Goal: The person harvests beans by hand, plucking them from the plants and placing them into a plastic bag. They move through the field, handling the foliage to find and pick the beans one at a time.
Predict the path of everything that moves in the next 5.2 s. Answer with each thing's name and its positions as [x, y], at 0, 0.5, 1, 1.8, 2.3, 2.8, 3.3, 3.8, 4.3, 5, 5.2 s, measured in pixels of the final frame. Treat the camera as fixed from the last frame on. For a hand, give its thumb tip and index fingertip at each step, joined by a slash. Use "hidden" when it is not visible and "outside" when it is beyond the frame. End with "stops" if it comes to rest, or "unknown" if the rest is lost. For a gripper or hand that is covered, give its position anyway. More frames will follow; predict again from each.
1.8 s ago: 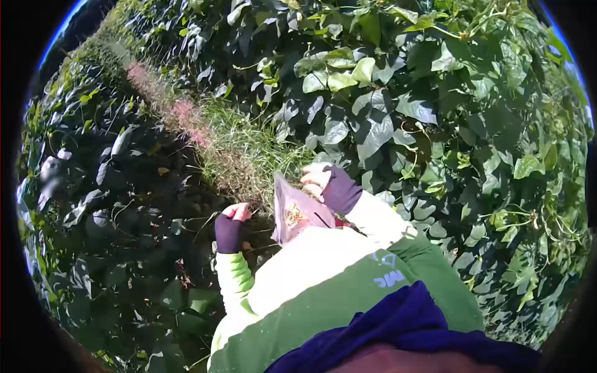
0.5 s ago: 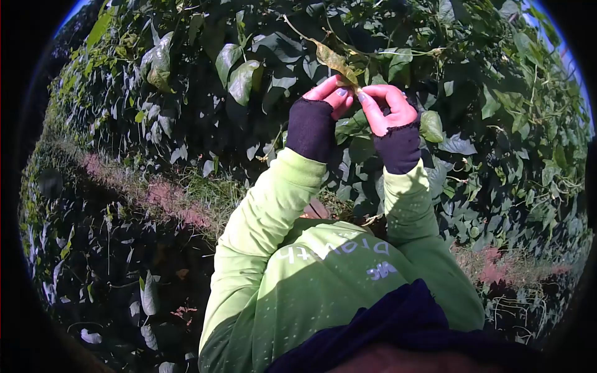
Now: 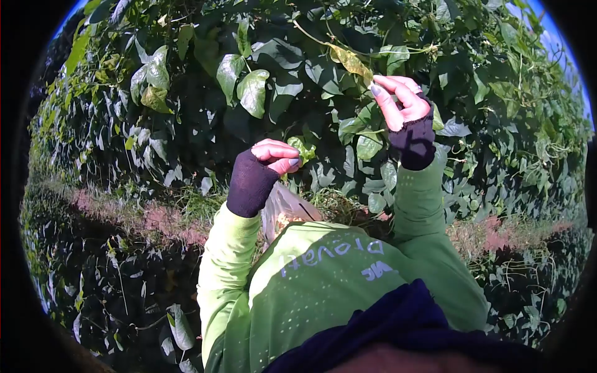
clear plastic bag of beans: [287, 211] [267, 213] [260, 215] [249, 232] [152, 190] [152, 190] [152, 190] [152, 190] [152, 190] [152, 190] [140, 192]
left hand: [290, 164]/[293, 157] [262, 230]/[267, 228] [250, 233]/[256, 226] [181, 219]/[199, 210] [76, 267]/[64, 243] [129, 150]/[142, 155] [124, 138]/[132, 136] [89, 130]/[92, 122] [100, 74]/[103, 69] [88, 139]/[93, 131] [103, 188]/[106, 186]
right hand: [379, 88]/[379, 77] [338, 11]/[336, 1] outside [218, 228]/[215, 222] [204, 204]/[203, 199] [153, 155]/[166, 135] [146, 144]/[148, 134] [143, 142]/[146, 134] [130, 171]/[132, 158] [84, 83]/[81, 76] [85, 74]/[85, 70]

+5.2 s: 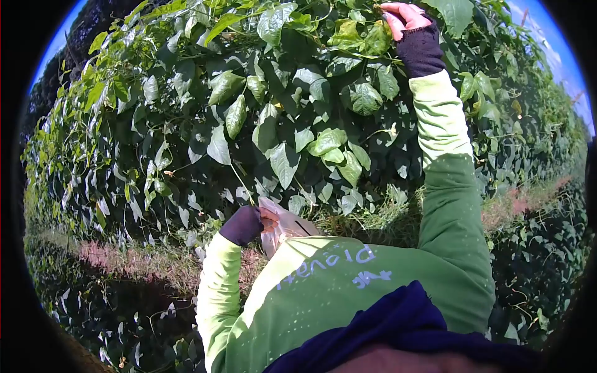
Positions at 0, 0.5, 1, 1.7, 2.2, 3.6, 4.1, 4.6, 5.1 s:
clear plastic bag of beans: [283, 226] [274, 226] [272, 225] [263, 241] [247, 254] [188, 257] [173, 244] [136, 247] [129, 251]
left hand: [271, 224]/[276, 219] [276, 243]/[278, 239] [270, 246]/[272, 241] [172, 169]/[171, 159] [176, 124]/[176, 121] [157, 259]/[159, 258] [146, 248]/[147, 248] [103, 246]/[105, 245] [96, 253]/[98, 250]
right hand: [389, 16]/[386, 9] [405, 8]/[406, 9] outside [258, 248]/[252, 246] [254, 247]/[247, 247] [147, 234]/[146, 235] [110, 222]/[107, 224] [94, 157]/[95, 153] [96, 152]/[100, 147]

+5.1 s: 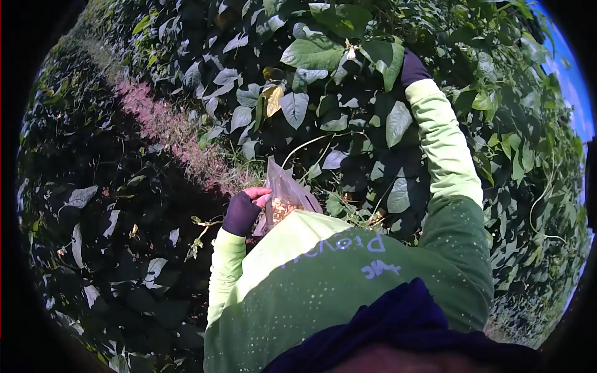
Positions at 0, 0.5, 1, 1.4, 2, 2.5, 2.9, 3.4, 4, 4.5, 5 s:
clear plastic bag of beans: [287, 198] [283, 196] [292, 193] [292, 184] stops
left hand: [267, 198]/[268, 192] [260, 198]/[262, 191] [273, 190]/[273, 186] [272, 131]/[264, 117] [213, 103]/[206, 80] [133, 79]/[132, 72] [119, 89]/[119, 84] [106, 51]/[108, 46] outside outside outside
right hand: [388, 52]/[387, 49] [394, 77]/[387, 67] [314, 167]/[308, 161] [291, 133]/[289, 114] [202, 70]/[185, 89] [136, 68]/[132, 79] [144, 53]/[144, 56] outside outside outside outside

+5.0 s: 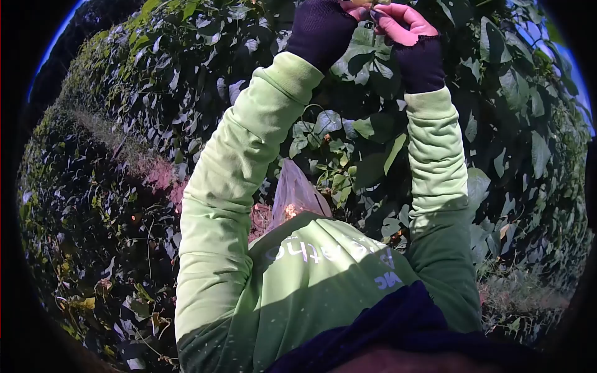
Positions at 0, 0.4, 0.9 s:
clear plastic bag of beans: [297, 196] [293, 193] [268, 189]
left hand: [363, 8]/outside [291, 160]/[293, 155] [256, 188]/[258, 183]
right hand: [383, 16]/[381, 10] [300, 164]/[298, 162] [261, 190]/[259, 189]

